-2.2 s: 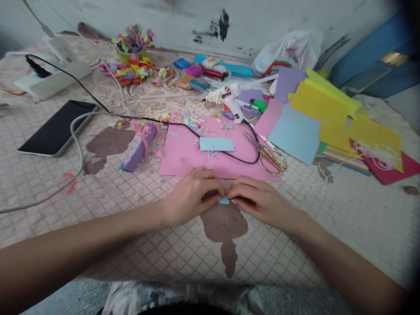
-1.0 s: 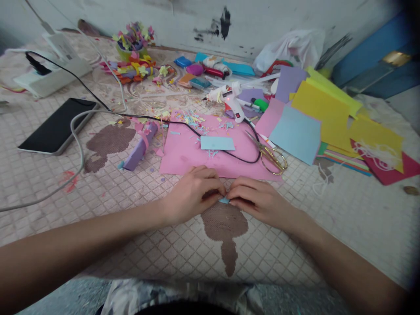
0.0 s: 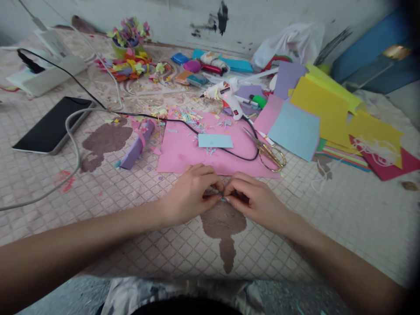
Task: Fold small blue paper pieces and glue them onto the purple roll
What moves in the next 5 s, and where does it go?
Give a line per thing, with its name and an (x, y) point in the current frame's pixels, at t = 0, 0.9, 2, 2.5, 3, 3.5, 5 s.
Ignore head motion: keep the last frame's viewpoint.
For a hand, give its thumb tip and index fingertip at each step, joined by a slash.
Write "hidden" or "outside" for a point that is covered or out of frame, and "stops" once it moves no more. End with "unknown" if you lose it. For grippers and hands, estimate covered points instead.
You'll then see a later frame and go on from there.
left hand: (218, 195)/(221, 194) (217, 195)/(222, 195) (217, 198)/(221, 199) (214, 208)/(221, 204) (212, 209)/(224, 204) (213, 216)/(218, 216) (211, 220)/(215, 219)
right hand: (229, 197)/(229, 200) (228, 196)/(229, 198) (227, 193)/(228, 195) (227, 192)/(228, 195) (228, 193)/(229, 195) (228, 193)/(228, 196) (227, 193)/(229, 191)

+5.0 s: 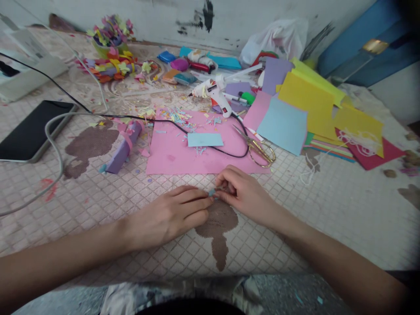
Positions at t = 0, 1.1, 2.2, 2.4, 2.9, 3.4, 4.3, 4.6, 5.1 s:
left hand: (201, 220)/(206, 218) (205, 190)/(211, 193) (205, 191)/(214, 195) (205, 192)/(214, 196) (207, 192)/(214, 195) (207, 195)/(213, 198) (207, 192)/(208, 196) stops

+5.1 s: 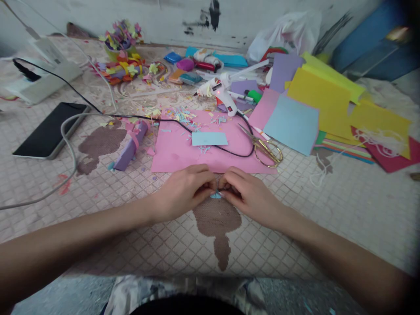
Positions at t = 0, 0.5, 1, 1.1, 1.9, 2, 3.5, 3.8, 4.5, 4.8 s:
right hand: (223, 192)/(222, 192) (223, 192)/(223, 193) (223, 191)/(223, 193) (223, 191)/(223, 193) (223, 191)/(222, 193) (223, 191)/(222, 193) (228, 194)/(222, 193) (224, 193)/(223, 195) (227, 197)/(220, 200) (229, 199)/(218, 203)

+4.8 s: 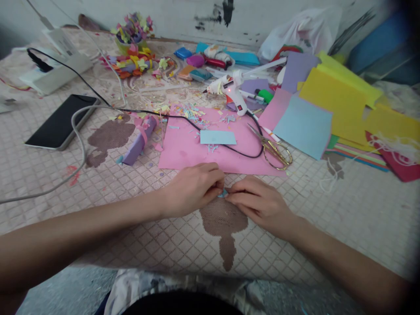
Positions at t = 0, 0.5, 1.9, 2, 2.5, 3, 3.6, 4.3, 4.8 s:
small light blue paper piece: (223, 194) (223, 194) (222, 194) (221, 194) (221, 191) (223, 179) (218, 173) (213, 168) (212, 168)
left hand: (219, 188)/(218, 190) (218, 189)/(219, 190) (218, 187)/(222, 182) (218, 187)/(222, 182) (215, 191)/(219, 184) (221, 181)/(219, 182) (218, 174)/(214, 180) (215, 168)/(212, 177) (215, 170)/(210, 178)
right hand: (236, 200)/(225, 203) (236, 201)/(224, 204) (237, 196)/(225, 198) (236, 195)/(226, 198) (229, 193)/(227, 190) (226, 179)/(231, 181) (219, 166)/(222, 176) (215, 168)/(219, 177) (214, 169)/(218, 178)

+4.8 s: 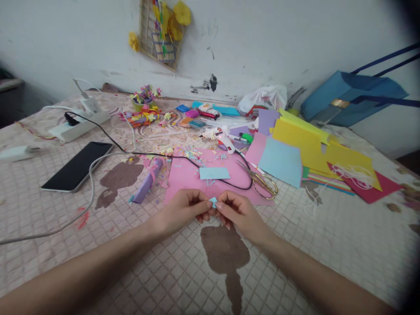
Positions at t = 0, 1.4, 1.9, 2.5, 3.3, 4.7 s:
left hand: (217, 204)/(213, 212) (217, 216)/(207, 218) (216, 209)/(215, 215) (219, 214)/(215, 217) (218, 214)/(212, 216) (215, 203)/(214, 212)

